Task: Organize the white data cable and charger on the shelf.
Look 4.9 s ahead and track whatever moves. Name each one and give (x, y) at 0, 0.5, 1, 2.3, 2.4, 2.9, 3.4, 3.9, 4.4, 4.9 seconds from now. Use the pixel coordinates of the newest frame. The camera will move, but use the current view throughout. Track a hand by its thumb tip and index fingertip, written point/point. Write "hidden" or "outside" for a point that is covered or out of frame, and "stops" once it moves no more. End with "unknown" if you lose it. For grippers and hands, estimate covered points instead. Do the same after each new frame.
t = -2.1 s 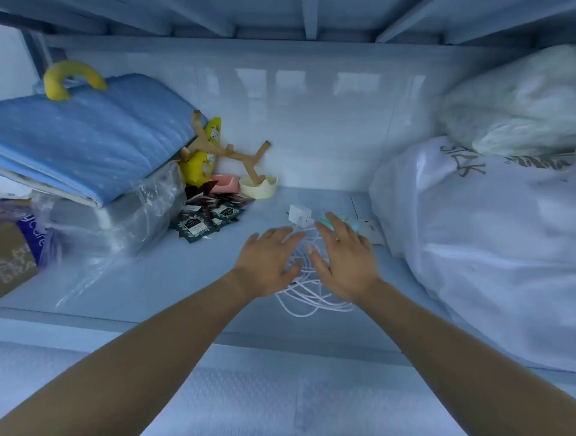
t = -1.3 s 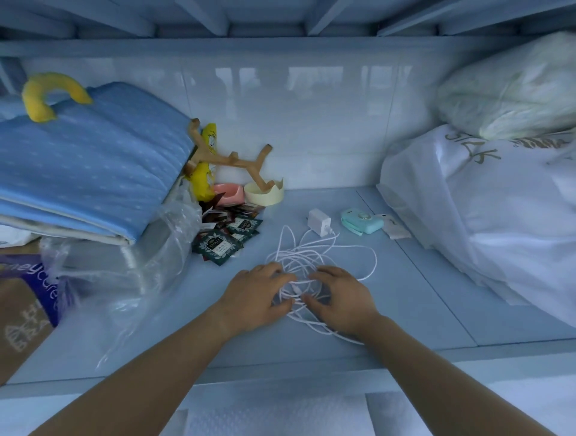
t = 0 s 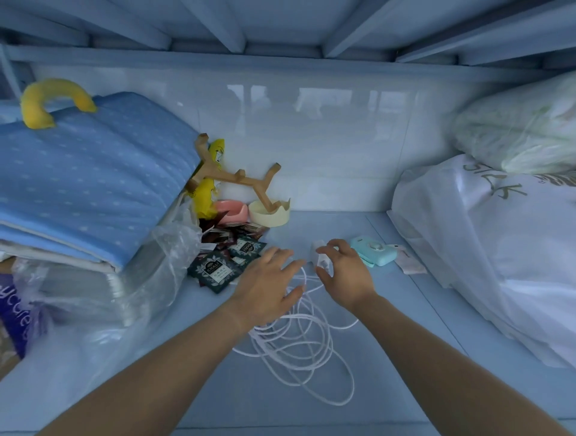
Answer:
white cable with charger: (297, 333) (296, 336) (299, 335) (273, 323) (274, 321) (282, 318) (295, 310) (346, 295) (346, 292) (338, 290)
left hand: (302, 284)/(302, 257) (299, 297)/(295, 268) (294, 297)/(296, 272) (270, 358)/(280, 294) (278, 354)/(283, 296) (278, 347)/(286, 297) (287, 333)/(293, 302) (342, 316)/(341, 291) (346, 321)/(341, 266) (342, 308)/(332, 268)
right hand: (317, 265)/(317, 249) (312, 279)/(314, 261) (318, 283)/(313, 283) (266, 378)/(285, 293) (275, 366)/(286, 293) (266, 360)/(290, 290) (298, 329)/(308, 298) (342, 321)/(351, 277) (350, 300)/(356, 266) (353, 275)/(347, 272)

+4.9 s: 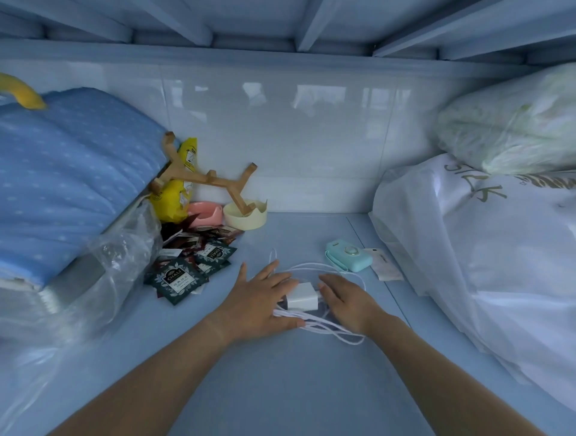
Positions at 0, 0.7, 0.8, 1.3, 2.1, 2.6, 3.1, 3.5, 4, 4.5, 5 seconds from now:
white cable with charger: (304, 300) (310, 306) (309, 306) (307, 303) (282, 290) (286, 279) (283, 274) (283, 275) (285, 278) (279, 277) (276, 277)
small mint-green device: (348, 256) (348, 256) (348, 256) (348, 256) (348, 256) (341, 257) (335, 256) (331, 266) (331, 281) (342, 284) (342, 284)
small white card: (384, 264) (384, 264) (384, 264) (384, 264) (384, 264) (384, 264) (384, 264) (384, 264) (384, 264) (384, 264) (357, 270)
left hand: (305, 320)/(299, 276) (325, 344)/(310, 279) (323, 345)/(310, 278) (305, 323)/(306, 262) (320, 312)/(308, 274) (307, 290)/(308, 261) (306, 287)/(307, 259) (304, 288)/(307, 262) (310, 283)/(310, 264) (329, 283)/(324, 263) (323, 289)/(320, 263)
right hand: (321, 283)/(317, 279) (322, 281)/(320, 262) (322, 283)/(323, 264) (321, 298)/(320, 296) (348, 311)/(331, 299) (347, 276)/(346, 258) (337, 268)/(341, 249) (330, 275)/(335, 256) (331, 277)/(339, 270) (369, 283)/(368, 292) (374, 284)/(367, 272)

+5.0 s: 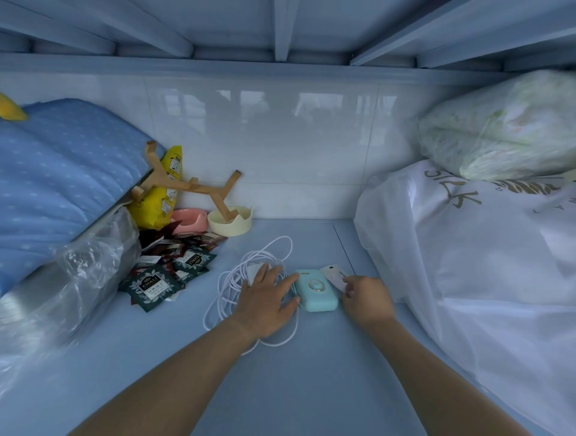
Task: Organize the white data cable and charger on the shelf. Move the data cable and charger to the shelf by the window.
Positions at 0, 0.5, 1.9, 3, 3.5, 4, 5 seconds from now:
white cable with charger: (250, 284) (255, 283) (262, 278) (257, 313) (294, 375) hidden hidden
small mint-green device: (316, 290) (299, 291) (303, 293) (293, 342) (340, 422) hidden hidden
small white card: (336, 277) (306, 268) (319, 265) (312, 317) (364, 395) hidden hidden
left hand: (297, 296)/(296, 269) (280, 311)/(274, 267) (260, 302)/(284, 275) (260, 348)/(278, 328) (275, 399)/(313, 394) unknown
right hand: (350, 290)/(344, 278) (303, 287)/(307, 286) (302, 301)/(300, 275) (277, 353)/(288, 320) outside/(330, 396) unknown

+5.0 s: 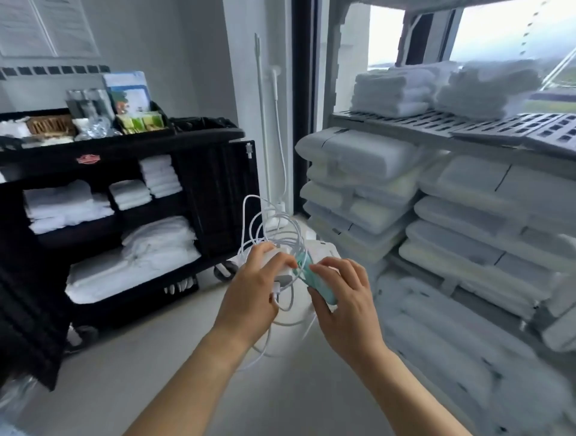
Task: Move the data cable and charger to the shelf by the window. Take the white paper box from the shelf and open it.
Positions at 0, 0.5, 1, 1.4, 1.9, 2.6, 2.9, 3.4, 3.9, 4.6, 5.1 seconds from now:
white cable with charger: (274, 256) (352, 175) (480, 118) (562, 92) outside outside outside outside outside outside hidden
small mint-green device: (317, 279) (381, 195) (511, 129) outside outside outside outside outside outside outside hidden
small white card: (322, 251) (390, 173) (521, 110) hidden hidden hidden hidden outside outside outside hidden
left hand: (264, 292)/(297, 268) (338, 207)/(367, 188) (451, 148)/(484, 126) (526, 120)/(572, 95) (571, 133)/outside (574, 135)/outside outside outside outside outside/(575, 118) (402, 163)/(395, 148)
right hand: (311, 286)/(311, 266) (374, 205)/(377, 191) (490, 141)/(495, 126) (571, 112)/outside outside outside outside outside outside outside (427, 152)/(418, 146)

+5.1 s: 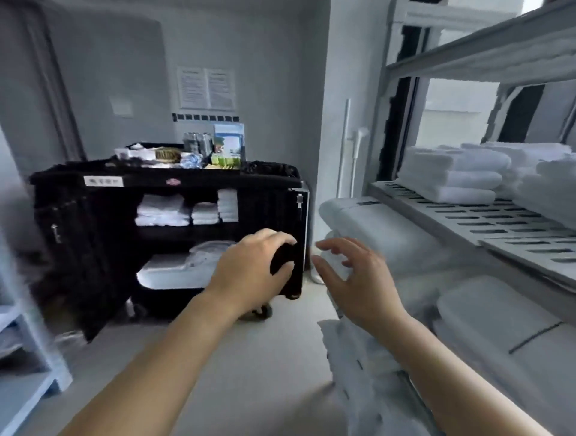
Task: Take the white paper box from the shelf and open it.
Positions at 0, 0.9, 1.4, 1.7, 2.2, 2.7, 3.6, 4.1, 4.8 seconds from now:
left hand: (293, 260)/(297, 239) outside outside outside outside outside outside outside outside
right hand: (313, 257)/(313, 246) outside outside outside outside outside outside outside outside

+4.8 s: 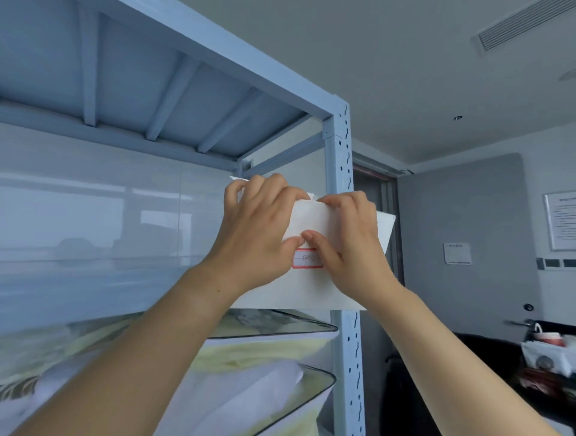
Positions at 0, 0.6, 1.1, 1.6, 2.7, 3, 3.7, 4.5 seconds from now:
white paper box with red label: (306, 252) (444, 349) outside hidden hidden hidden hidden hidden
left hand: (300, 233)/(304, 195) (427, 385)/(422, 335) outside unknown
right hand: (307, 228)/(319, 203) (448, 375)/(470, 345) unknown

